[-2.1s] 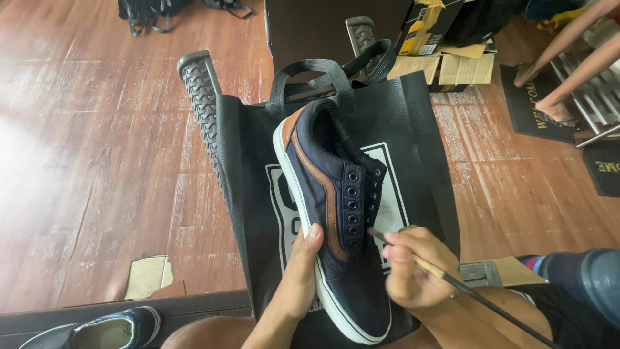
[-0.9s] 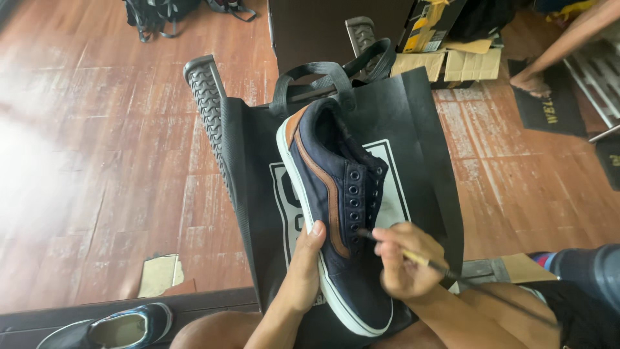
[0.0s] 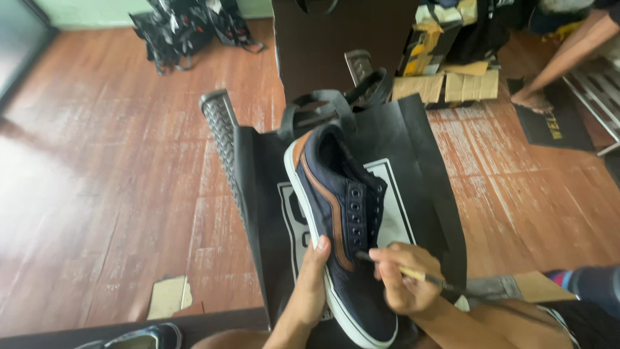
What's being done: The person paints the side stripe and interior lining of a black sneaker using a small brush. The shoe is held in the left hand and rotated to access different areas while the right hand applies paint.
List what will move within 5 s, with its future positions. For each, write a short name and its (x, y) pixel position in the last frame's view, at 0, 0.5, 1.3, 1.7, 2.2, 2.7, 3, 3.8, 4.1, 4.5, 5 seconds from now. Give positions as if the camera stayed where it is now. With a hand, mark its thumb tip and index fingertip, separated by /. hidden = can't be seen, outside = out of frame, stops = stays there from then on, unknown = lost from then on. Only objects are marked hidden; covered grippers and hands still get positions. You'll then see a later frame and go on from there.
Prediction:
black sneaker with brown stripe: (344, 231) (345, 227) (343, 228) (345, 227) (343, 226) (342, 229) (335, 232) (354, 235) (425, 232) (476, 232) (480, 248)
thin black paintbrush: (453, 289) (464, 291) (465, 285) (457, 288) (464, 285) (459, 285) (472, 273) (554, 294) (589, 303) (599, 238) (599, 235)
left hand: (326, 236)/(353, 216) (327, 234)/(347, 211) (325, 234)/(347, 210) (327, 235)/(347, 213) (324, 235)/(344, 208) (325, 232)/(348, 206) (315, 240)/(346, 214) (339, 272)/(331, 212) (403, 297)/(369, 266) (314, 336)/(398, 234) outside/(414, 277)
right hand: (384, 262)/(372, 253) (399, 262)/(389, 252) (405, 255)/(394, 246) (395, 264)/(382, 253) (409, 249)/(398, 238) (401, 250)/(392, 238) (421, 230)/(408, 223) (507, 308)/(476, 226) (548, 299)/(552, 207) (606, 193)/(545, 167) (600, 186)/(544, 164)

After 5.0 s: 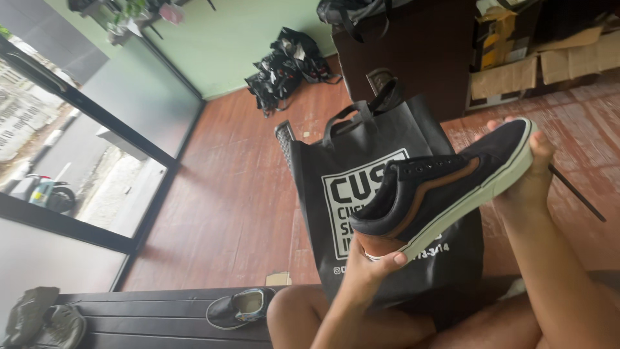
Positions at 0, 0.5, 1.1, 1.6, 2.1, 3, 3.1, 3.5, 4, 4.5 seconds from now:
black sneaker with brown stripe: (438, 192) (395, 175) (403, 170) (400, 171) (398, 172) (391, 174) stops
thin black paintbrush: (560, 176) (509, 183) (423, 229) (421, 215) (427, 219) (432, 211) (432, 212) (440, 211) (441, 206) (429, 215)
left hand: (406, 254)/(393, 216) (370, 214)/(349, 188) (379, 229)/(353, 195) (376, 224)/(353, 195) (376, 224)/(352, 194) stops
right hand: (537, 134)/(510, 126) (481, 165)/(469, 141) (391, 223)/(384, 223) (389, 204)/(387, 207) (399, 214)/(391, 214) (399, 209)/(391, 212) (392, 206)/(385, 209) (396, 204)/(390, 204) (400, 197)/(391, 198) (384, 208)/(383, 209)

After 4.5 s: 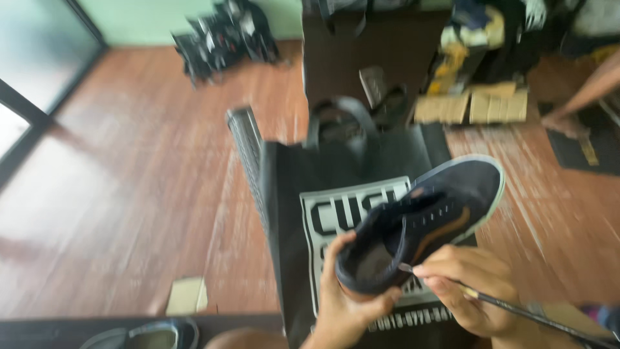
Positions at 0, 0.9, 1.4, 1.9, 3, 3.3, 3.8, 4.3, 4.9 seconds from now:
thin black paintbrush: (512, 308) (501, 303) (515, 280) (505, 301) (525, 273) (524, 277) (530, 274) (545, 279) (543, 289)
right hand: (432, 279)/(419, 273) (426, 278)/(416, 273) (454, 249)/(444, 246) (428, 282)/(414, 278) (459, 245)/(447, 243) (450, 245)/(438, 244) (453, 244)/(438, 244) (449, 241)/(431, 240) (446, 256)/(430, 252)

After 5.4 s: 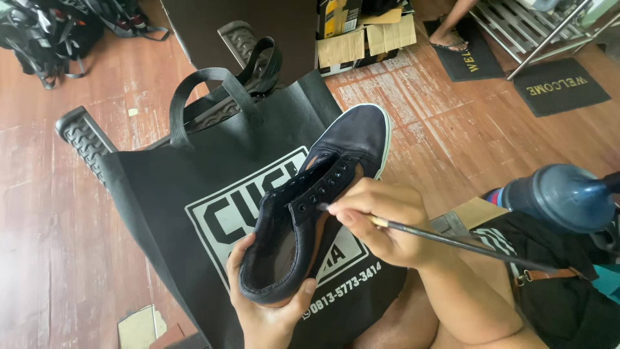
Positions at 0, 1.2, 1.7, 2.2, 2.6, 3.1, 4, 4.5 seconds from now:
thin black paintbrush: (436, 237) (426, 226) (411, 289) (382, 327) (377, 331) (395, 312) (404, 293) (415, 244)
right hand: (344, 212)/(332, 212) (341, 216)/(331, 215) (328, 295)/(316, 287) (297, 321)/(288, 303) (297, 323)/(287, 304) (314, 303)/(306, 287) (320, 294)/(308, 279) (341, 227)/(333, 221)

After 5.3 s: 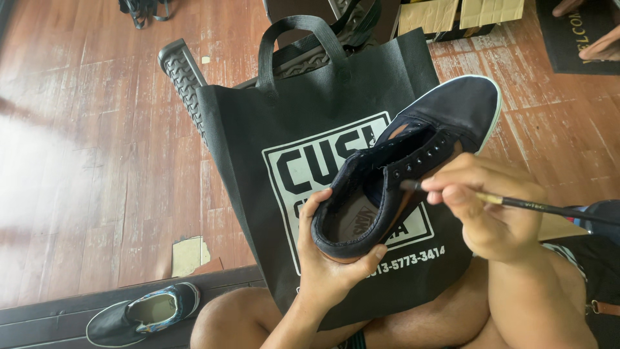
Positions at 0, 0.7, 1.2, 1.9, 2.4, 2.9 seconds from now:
thin black paintbrush: (518, 204) (525, 202) (529, 188) (502, 273) (498, 290) (462, 313)
right hand: (447, 185)/(428, 186) (451, 182)/(433, 181) (449, 155)/(433, 160) (401, 262)/(389, 254) (400, 256)/(389, 242) (378, 292)/(365, 275)

